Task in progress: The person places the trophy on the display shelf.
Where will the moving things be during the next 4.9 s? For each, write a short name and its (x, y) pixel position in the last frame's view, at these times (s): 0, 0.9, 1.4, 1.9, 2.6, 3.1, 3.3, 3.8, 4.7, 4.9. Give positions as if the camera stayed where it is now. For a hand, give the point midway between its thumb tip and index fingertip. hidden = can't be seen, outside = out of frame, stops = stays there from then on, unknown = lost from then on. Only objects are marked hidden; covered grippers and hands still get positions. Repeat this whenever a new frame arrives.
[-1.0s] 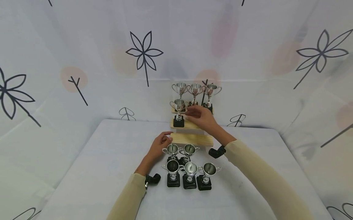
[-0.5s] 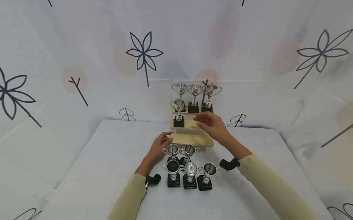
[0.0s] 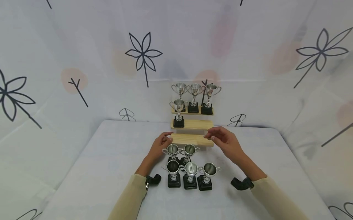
small silver trophy with black base: (207, 176) (207, 176) (207, 176) (208, 175) (213, 166) (215, 150) (213, 145) (209, 131) (197, 118) (196, 117)
right hand: (215, 135) (212, 176) (211, 178) (212, 177) (217, 166) (219, 149) (218, 144) (213, 130) (202, 118) (201, 117)

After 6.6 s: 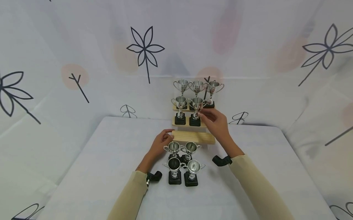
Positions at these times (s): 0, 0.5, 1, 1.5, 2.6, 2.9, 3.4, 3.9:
small silver trophy with black base: (192, 173) (192, 173) (192, 173) (192, 173) (196, 171) (201, 166) (207, 156) (212, 145)
right hand: (206, 113) (213, 123) (215, 145) (202, 168) (201, 171) (206, 165) (211, 155) (218, 145)

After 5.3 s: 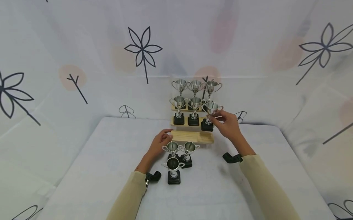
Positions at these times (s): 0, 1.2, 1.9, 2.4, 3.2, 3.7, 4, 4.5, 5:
small silver trophy with black base: (188, 155) (188, 155) (188, 155) (188, 155) (187, 154) (188, 154) (189, 153) (193, 147) (203, 137)
right hand: (215, 117) (215, 113) (212, 130) (200, 148) (190, 154) (190, 155) (192, 153) (196, 147) (207, 136)

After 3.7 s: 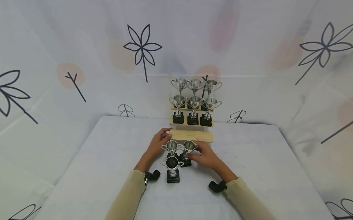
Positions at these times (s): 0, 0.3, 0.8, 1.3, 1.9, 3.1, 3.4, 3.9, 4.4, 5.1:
small silver trophy with black base: (187, 153) (188, 152) (192, 147) (202, 136) (206, 130) stops
right hand: (189, 154) (191, 152) (195, 146) (206, 136) (211, 130) (217, 128) (215, 134) (192, 143) (179, 149) (175, 152)

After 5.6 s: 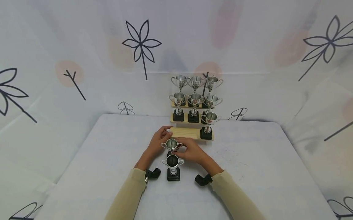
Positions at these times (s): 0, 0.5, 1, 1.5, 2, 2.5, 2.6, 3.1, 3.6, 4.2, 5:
small silver trophy with black base: (172, 149) (173, 148) (177, 141) (178, 133) (178, 127) (178, 123) stops
small silver trophy with dark cup interior: (173, 167) (173, 167) (173, 167) (173, 167) (173, 167) (173, 167) (173, 167) (173, 167) (173, 167) (173, 168) (179, 155)
right hand: (176, 151) (177, 150) (182, 142) (183, 134) (182, 128) (183, 124) (183, 124) (187, 129) (180, 151) (177, 169) (182, 155)

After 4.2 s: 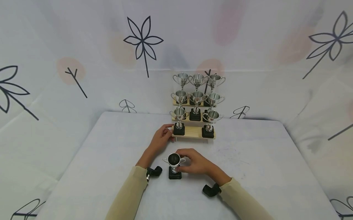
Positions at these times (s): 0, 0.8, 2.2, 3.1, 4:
small silver trophy with dark cup interior: (175, 166) (180, 153) (192, 129) (193, 125) (194, 125)
right hand: (179, 167) (184, 153) (198, 131) (198, 125) (198, 125)

